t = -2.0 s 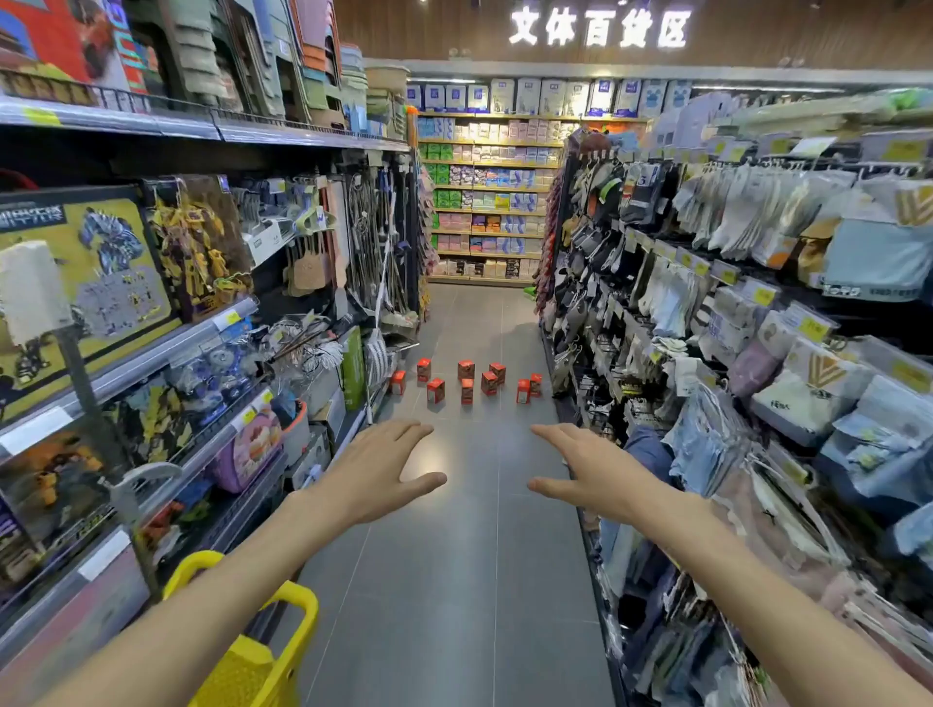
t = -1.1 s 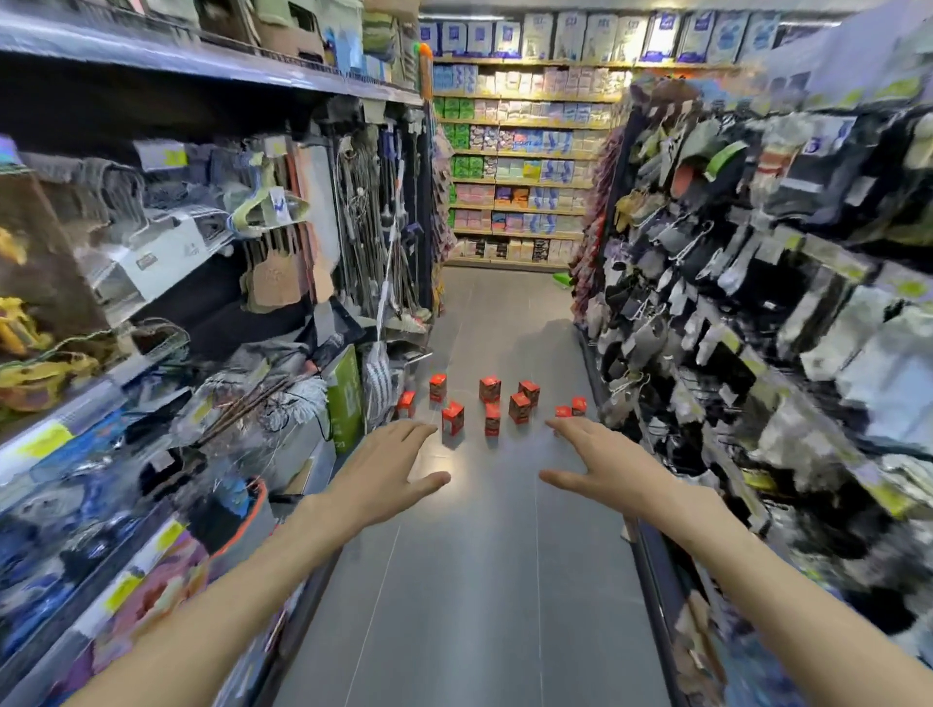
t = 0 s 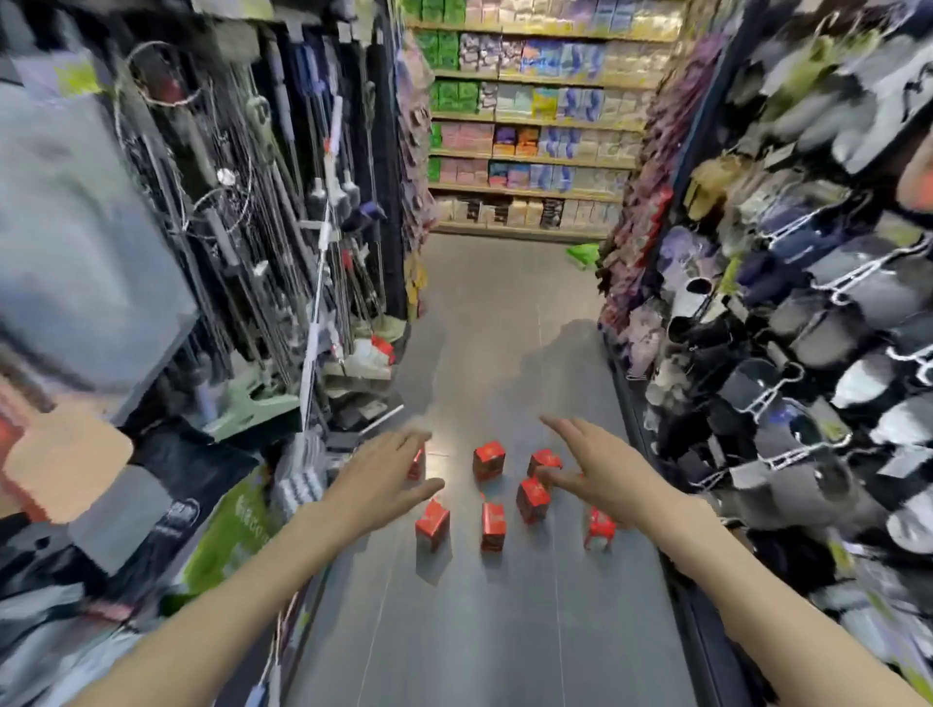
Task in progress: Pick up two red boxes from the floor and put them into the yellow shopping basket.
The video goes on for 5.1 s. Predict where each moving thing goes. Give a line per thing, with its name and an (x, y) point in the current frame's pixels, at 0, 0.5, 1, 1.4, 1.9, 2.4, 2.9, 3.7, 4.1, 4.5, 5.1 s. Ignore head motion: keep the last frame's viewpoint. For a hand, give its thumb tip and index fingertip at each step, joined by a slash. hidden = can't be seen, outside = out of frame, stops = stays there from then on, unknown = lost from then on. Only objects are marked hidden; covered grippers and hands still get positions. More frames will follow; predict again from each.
red box: (433, 525) (433, 525) (433, 525) (435, 523) (434, 509) (434, 482) (408, 346) (277, 458) outside hidden hidden
red box: (493, 526) (493, 526) (493, 526) (493, 526) (492, 526) (483, 488) (464, 337) (301, 362) outside hidden hidden
left hand: (442, 479)/(429, 431) (461, 372)/(448, 358) (446, 481)/(436, 460) (441, 528)/(427, 506) (437, 514)/(430, 488) (443, 484)/(431, 462) (418, 344)/(396, 325) (326, 421)/(204, 442) unknown
right hand: (538, 471)/(541, 416) (510, 363)/(514, 342) (474, 437)/(479, 421) (472, 489)/(480, 475) (474, 507)/(500, 497) (471, 470)/(487, 460) (462, 330)/(464, 304) (332, 347)/(249, 325) outside unknown

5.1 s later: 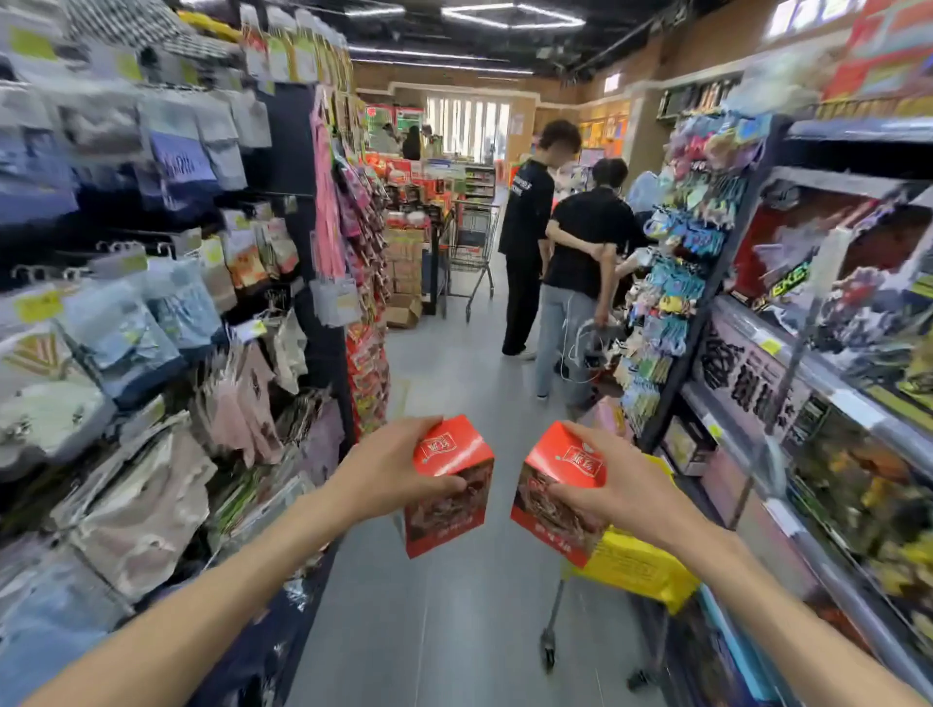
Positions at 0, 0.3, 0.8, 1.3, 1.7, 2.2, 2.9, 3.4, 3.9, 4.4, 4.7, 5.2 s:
red box: (448, 483) (459, 361) (543, 295) (639, 318) (672, 373) (650, 462) (644, 488) (644, 487) (648, 485) (648, 485) hidden hidden
red box: (563, 491) (533, 374) (590, 309) (672, 330) (691, 376) (660, 455) (651, 498) (646, 507) (649, 512) (649, 512) hidden hidden
left hand: (468, 481)/(442, 413) (472, 360)/(458, 324) (550, 298)/(553, 281) (638, 318)/(660, 308) (660, 368)/(694, 369) (637, 456)/(668, 463) (628, 478)/(658, 483) (630, 480)/(660, 483) (647, 453)/(674, 457) (655, 397)/(695, 412) (618, 434)/(662, 458) (640, 675)/outside
right hand: (552, 489)/(564, 422) (525, 367)/(540, 332) (584, 304)/(607, 289) (664, 322)/(700, 319) (684, 362)/(724, 376) (650, 440)/(680, 462) (639, 495)/(668, 495) (633, 504)/(662, 501) (647, 472)/(677, 479) (645, 408)/(679, 427) (582, 432)/(604, 454) (518, 638)/outside

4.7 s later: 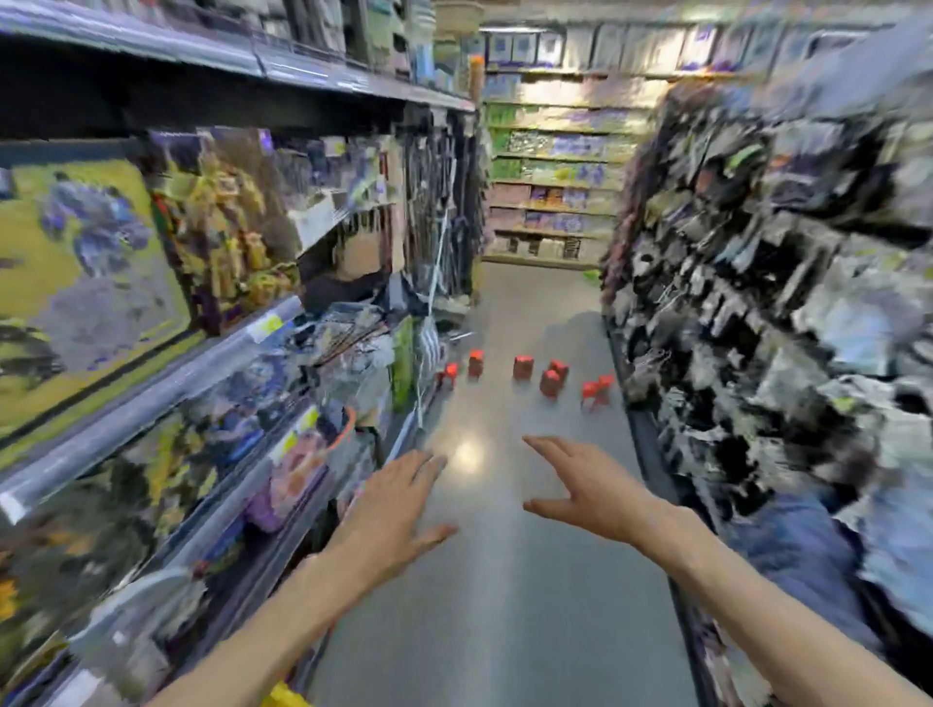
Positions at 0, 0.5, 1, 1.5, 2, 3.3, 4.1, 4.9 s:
red box: (448, 376) (448, 376) (448, 376) (448, 376) (448, 376) (448, 376) (450, 375) (464, 352)
red box: (475, 363) (475, 363) (475, 363) (475, 363) (475, 363) (475, 363) (475, 363) (477, 344)
left hand: (457, 525)/(439, 463) (553, 353)/(539, 323) (534, 271)/(524, 255) (526, 234)/(517, 224) (496, 227)/(488, 218) (467, 349)/(459, 343) (456, 373)/(449, 364) (471, 346)/(462, 341)
right hand: (525, 500)/(528, 433) (620, 340)/(623, 307) (580, 266)/(581, 243) (551, 231)/(551, 213) (515, 220)/(512, 207) (479, 321)/(471, 317) (481, 356)/(470, 350) (481, 339)/(472, 334)

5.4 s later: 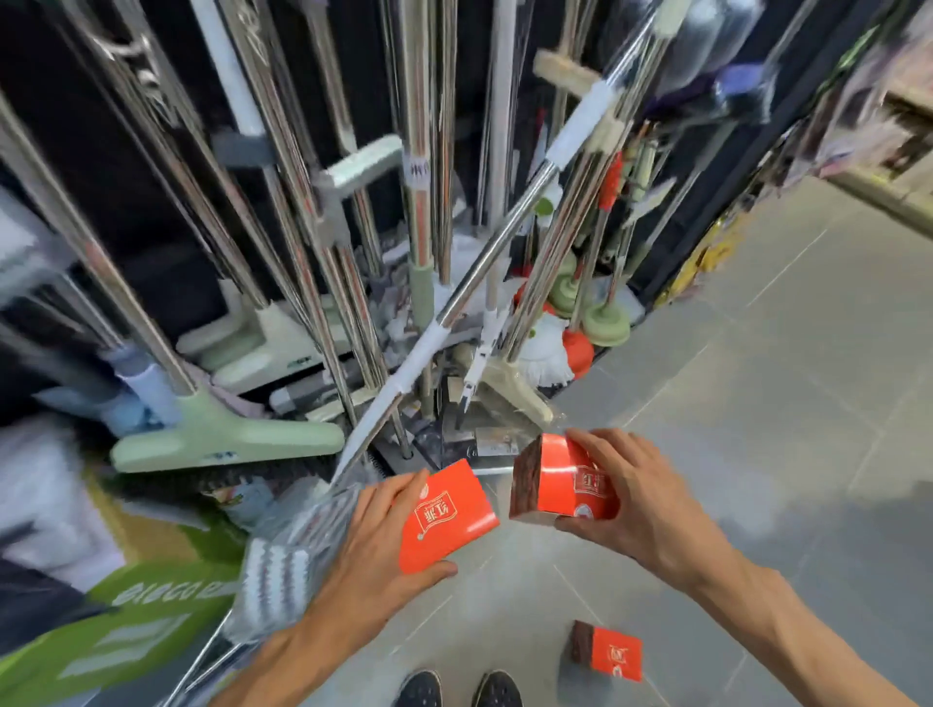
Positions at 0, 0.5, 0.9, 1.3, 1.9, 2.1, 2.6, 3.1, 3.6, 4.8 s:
red box: (445, 515) outside hidden hidden hidden hidden hidden hidden hidden hidden
red box: (563, 480) (450, 574) hidden hidden hidden hidden hidden hidden hidden hidden
left hand: (461, 568)/(428, 468) outside unknown
right hand: (557, 528)/(569, 433) outside/(356, 439) unknown

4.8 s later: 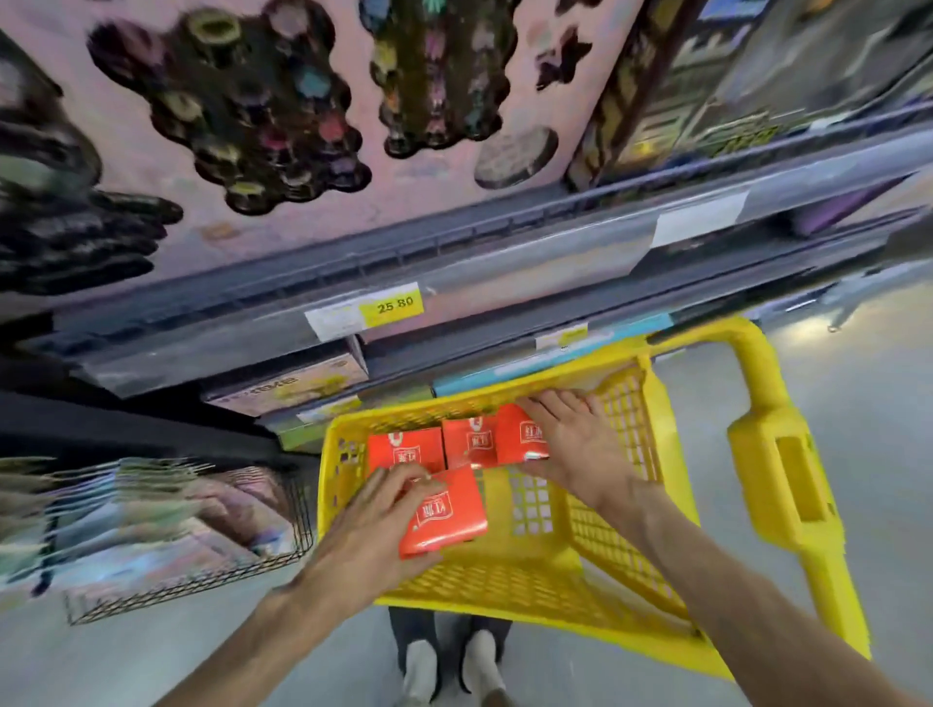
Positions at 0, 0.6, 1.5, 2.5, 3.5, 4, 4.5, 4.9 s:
red box: (442, 512) (427, 512) (426, 515) (424, 595) hidden hidden hidden hidden
red box: (522, 434) (523, 427) (521, 430) (573, 468) hidden hidden hidden hidden
left hand: (445, 558)/(444, 486) (428, 552)/(427, 485) (413, 559)/(421, 497) (506, 526)/(519, 441) unknown
right hand: (515, 473)/(523, 408) (529, 462)/(511, 398) (528, 465)/(509, 407) (664, 520)/(668, 451) unknown

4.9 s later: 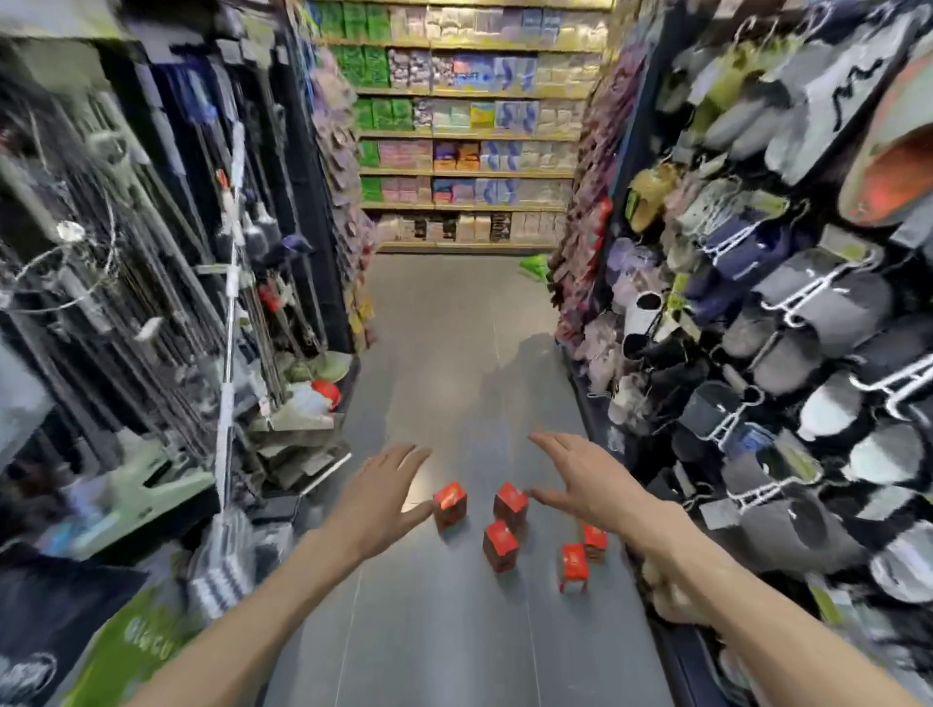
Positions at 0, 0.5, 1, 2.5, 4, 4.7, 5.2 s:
red box: (449, 504) (449, 504) (453, 502) (431, 500) outside hidden hidden
red box: (500, 545) (500, 545) (500, 545) (487, 483) (120, 664) hidden hidden
left hand: (438, 502)/(428, 453) (442, 402)/(437, 384) (455, 489)/(444, 466) (440, 470)/(431, 450) outside unknown
right hand: (526, 488)/(533, 432) (495, 397)/(512, 382) (486, 459)/(496, 446) (475, 474)/(490, 455) (169, 661)/(4, 688) unknown

